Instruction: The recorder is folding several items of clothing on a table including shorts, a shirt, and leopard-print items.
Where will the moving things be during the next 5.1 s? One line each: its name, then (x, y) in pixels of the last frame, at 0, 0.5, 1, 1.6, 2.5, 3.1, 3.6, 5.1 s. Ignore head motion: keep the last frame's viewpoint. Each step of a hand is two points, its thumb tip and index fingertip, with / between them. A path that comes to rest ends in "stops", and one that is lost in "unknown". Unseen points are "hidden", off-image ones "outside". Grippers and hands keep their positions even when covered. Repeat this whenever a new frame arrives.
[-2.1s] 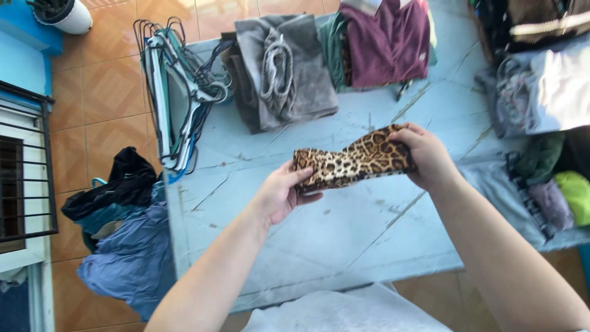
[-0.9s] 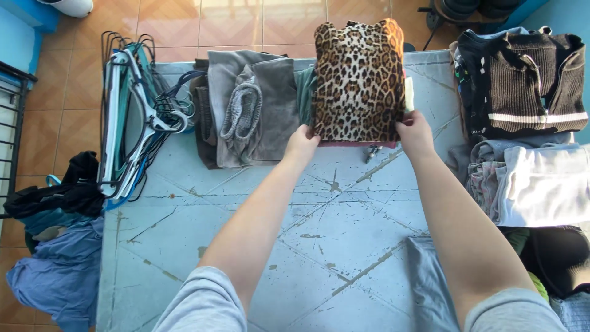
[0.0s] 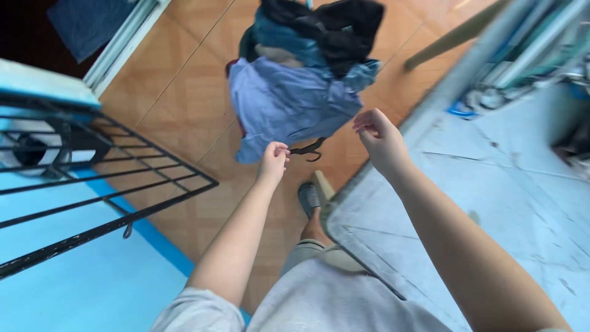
blue ribbed shirt: (290, 103) (284, 89) (265, 78) (403, 20) outside (492, 306) (482, 297) (410, 227)
black plastic hanger: (308, 148) (308, 148) (303, 143) (333, 168) outside outside outside (478, 28)
left hand: (284, 151)/(285, 148) (259, 146)/(252, 147) (258, 108)/(274, 104) outside outside (488, 228)/(489, 237) (496, 260)/(492, 249) (414, 75)/(406, 61)
right hand: (364, 132)/(359, 125) (338, 122)/(332, 116) (334, 140)/(328, 119) (328, 194)/(328, 147) outside outside outside (426, 222)/(418, 216)

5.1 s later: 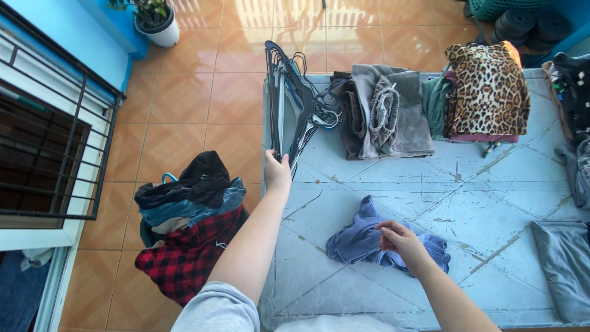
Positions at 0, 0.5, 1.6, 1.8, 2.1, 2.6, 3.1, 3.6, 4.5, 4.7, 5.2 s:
blue ribbed shirt: (378, 242) (379, 244) (462, 213) (465, 214) (461, 210) (507, 222) (576, 248) (548, 203) (550, 234) (571, 247) (519, 250)
black plastic hanger: (299, 103) (389, 101) stops
left hand: (286, 154)/(274, 151) (325, 199)/(315, 185) (506, 281)/(496, 275) (495, 298)/(486, 279) (491, 275)/(483, 272) (461, 186)/(464, 191) outside (542, 261)/(532, 248) (519, 231)/(517, 228) (517, 266)/(531, 276) (429, 200)/(433, 197)
right hand: (383, 229)/(376, 229) (404, 242)/(407, 228) (529, 252)/(524, 247) (509, 277)/(504, 280) (505, 273)/(503, 273) (553, 254)/(556, 253) (522, 182)/(508, 180) (554, 200)/outside (579, 174)/(563, 172) outside/(571, 174) outside/(577, 225)

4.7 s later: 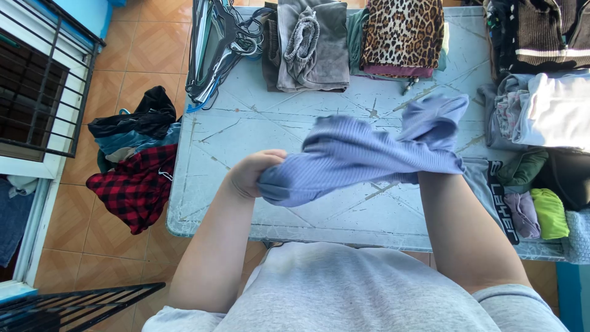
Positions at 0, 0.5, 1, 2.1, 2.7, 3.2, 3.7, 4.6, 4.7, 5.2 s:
blue ribbed shirt: (361, 155) (310, 156) (321, 131) (323, 183) (336, 74) (347, 51) (355, 74) (379, 105) (365, 109) (308, 101)
left hand: (282, 162)/(290, 168) (220, 113)/(235, 113) (187, 141)/(193, 136) (274, 133)/(274, 126) (228, 69)/(218, 68) (198, 47)/(205, 37) (188, 37)/(186, 42) (377, 77)/(377, 40) (382, 68)/(383, 50) (264, 3)/outside
right hand: (418, 106)/(403, 101) (396, 142)/(379, 139) (462, 130)/(452, 127) (372, 141)/(369, 131) (464, 51)/(466, 46) outside unknown

